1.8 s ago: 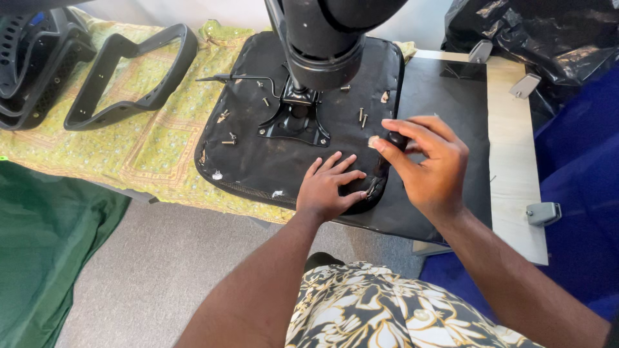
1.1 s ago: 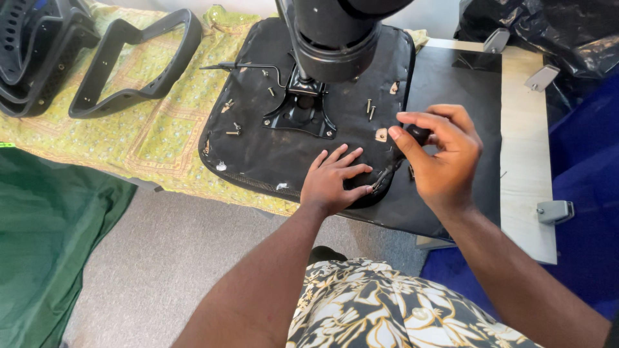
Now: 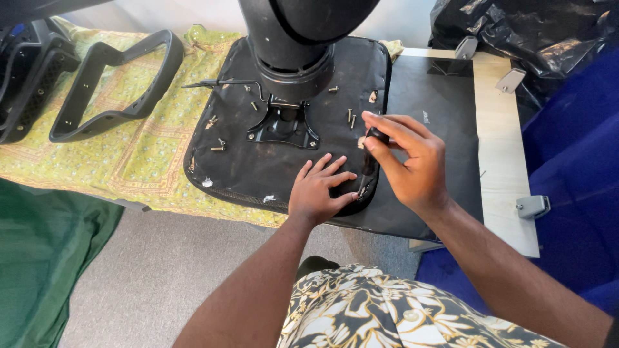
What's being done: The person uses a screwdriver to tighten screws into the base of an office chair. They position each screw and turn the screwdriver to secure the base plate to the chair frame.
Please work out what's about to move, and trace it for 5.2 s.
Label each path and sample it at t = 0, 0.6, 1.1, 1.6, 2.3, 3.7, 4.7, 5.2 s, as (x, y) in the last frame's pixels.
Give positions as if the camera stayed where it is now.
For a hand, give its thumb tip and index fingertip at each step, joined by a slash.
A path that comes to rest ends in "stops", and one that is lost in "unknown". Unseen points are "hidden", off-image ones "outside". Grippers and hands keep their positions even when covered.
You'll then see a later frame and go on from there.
right hand: (368, 139)/(366, 113) (383, 127)/(374, 110) (387, 144)/(376, 119) (370, 144)/(365, 121) (372, 136)/(360, 117) (371, 137)/(362, 117) (378, 144)/(364, 129) (372, 142)/(363, 118)

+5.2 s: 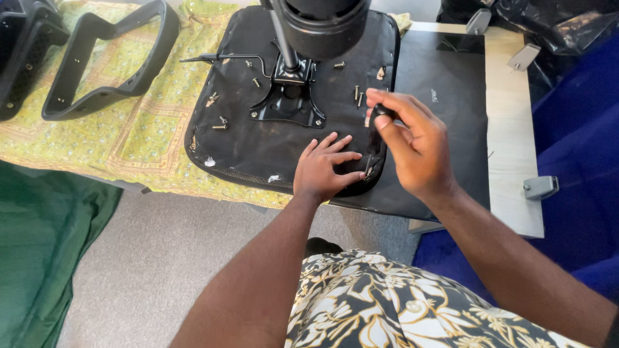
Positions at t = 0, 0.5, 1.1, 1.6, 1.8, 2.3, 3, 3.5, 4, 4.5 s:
black-handled screwdriver: (376, 135) (424, 128) (373, 93) (380, 104) (378, 117) (375, 133) (388, 110) (402, 84) (394, 91) (385, 89)
silver screw: (361, 100) (361, 100) (358, 101) (367, 116) (366, 123) (356, 133) hidden hidden (366, 134) (362, 134)
silver screw: (367, 174) (355, 201) stops
left hand: (364, 178)/(358, 159) (365, 179)/(361, 159) (368, 183)/(363, 170) (359, 166)/(355, 164) (355, 150)/(352, 139) (358, 137)/(355, 129) (354, 134)/(332, 136) (360, 141)/(345, 138) (365, 139)/(357, 135) (369, 143)/(364, 141)
right hand: (381, 121)/(373, 95) (407, 88)/(419, 80) (358, 102)/(366, 84) (365, 114)/(374, 107) (362, 122)/(371, 117) (359, 133)/(365, 128) (383, 124)/(375, 100) (402, 62)/(404, 30) (393, 71)/(395, 42) (382, 68)/(381, 37)

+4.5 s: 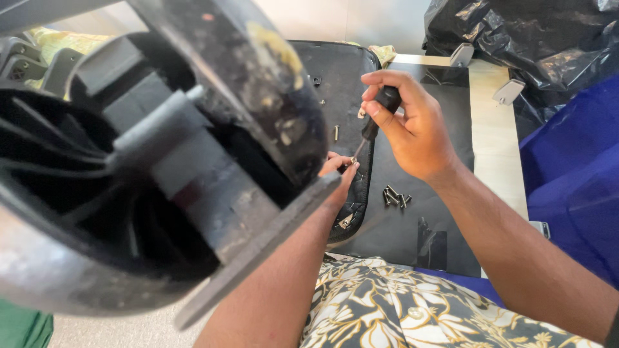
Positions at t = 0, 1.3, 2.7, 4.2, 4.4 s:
black-handled screwdriver: (373, 124) (379, 129) (374, 126) (367, 127) (358, 132)
right hand: (370, 105)/(368, 78) (376, 111)/(376, 87) (374, 101)/(368, 85) (355, 104)/(349, 85) (349, 117)/(339, 101)

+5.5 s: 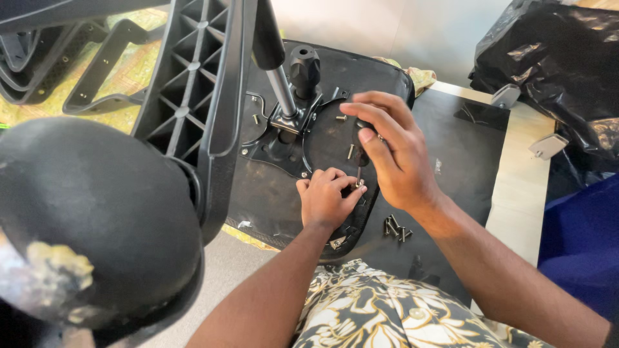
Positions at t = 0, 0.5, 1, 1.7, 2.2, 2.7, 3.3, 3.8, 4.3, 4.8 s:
right hand: (361, 136)/(350, 116) (343, 140)/(340, 117) (357, 139)/(348, 113) (353, 139)/(348, 117) (368, 127)/(357, 110) (359, 129)/(357, 109) (349, 135)/(345, 121) (371, 117)/(356, 104) (348, 133)/(347, 111) (357, 125)/(351, 110)

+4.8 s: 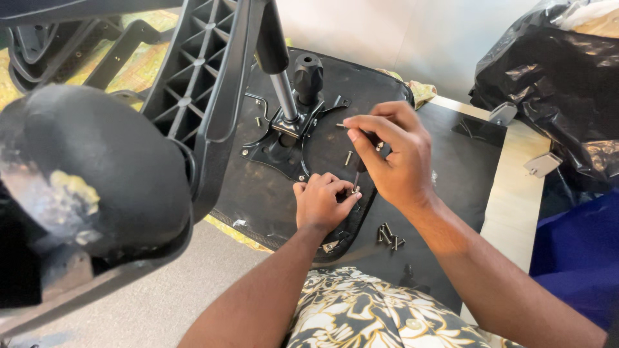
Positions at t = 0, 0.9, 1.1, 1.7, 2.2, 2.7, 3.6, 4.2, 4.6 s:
right hand: (356, 131)/(351, 115) (346, 125)/(344, 114) (366, 125)/(354, 117) (357, 129)/(349, 123) (361, 133)/(354, 117) (346, 132)/(349, 123) (350, 130)/(345, 113) (348, 133)/(345, 108) (346, 140)/(342, 123)

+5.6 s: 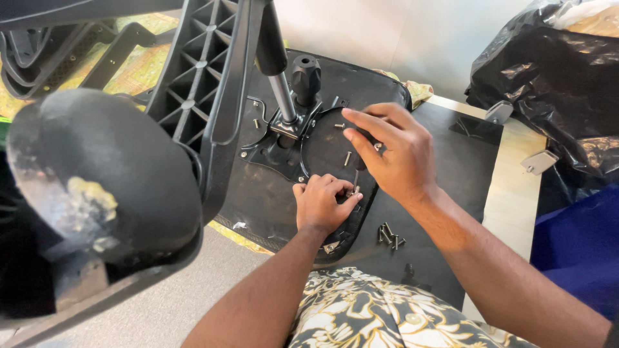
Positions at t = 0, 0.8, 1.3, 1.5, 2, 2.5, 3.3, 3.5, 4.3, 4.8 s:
right hand: (354, 132)/(351, 109) (348, 128)/(346, 107) (354, 133)/(350, 109) (357, 138)/(348, 120) (350, 135)/(343, 124) (346, 136)/(350, 124) (343, 135)/(355, 123) (365, 131)/(348, 124) (357, 130)/(342, 118) (349, 134)/(344, 111)

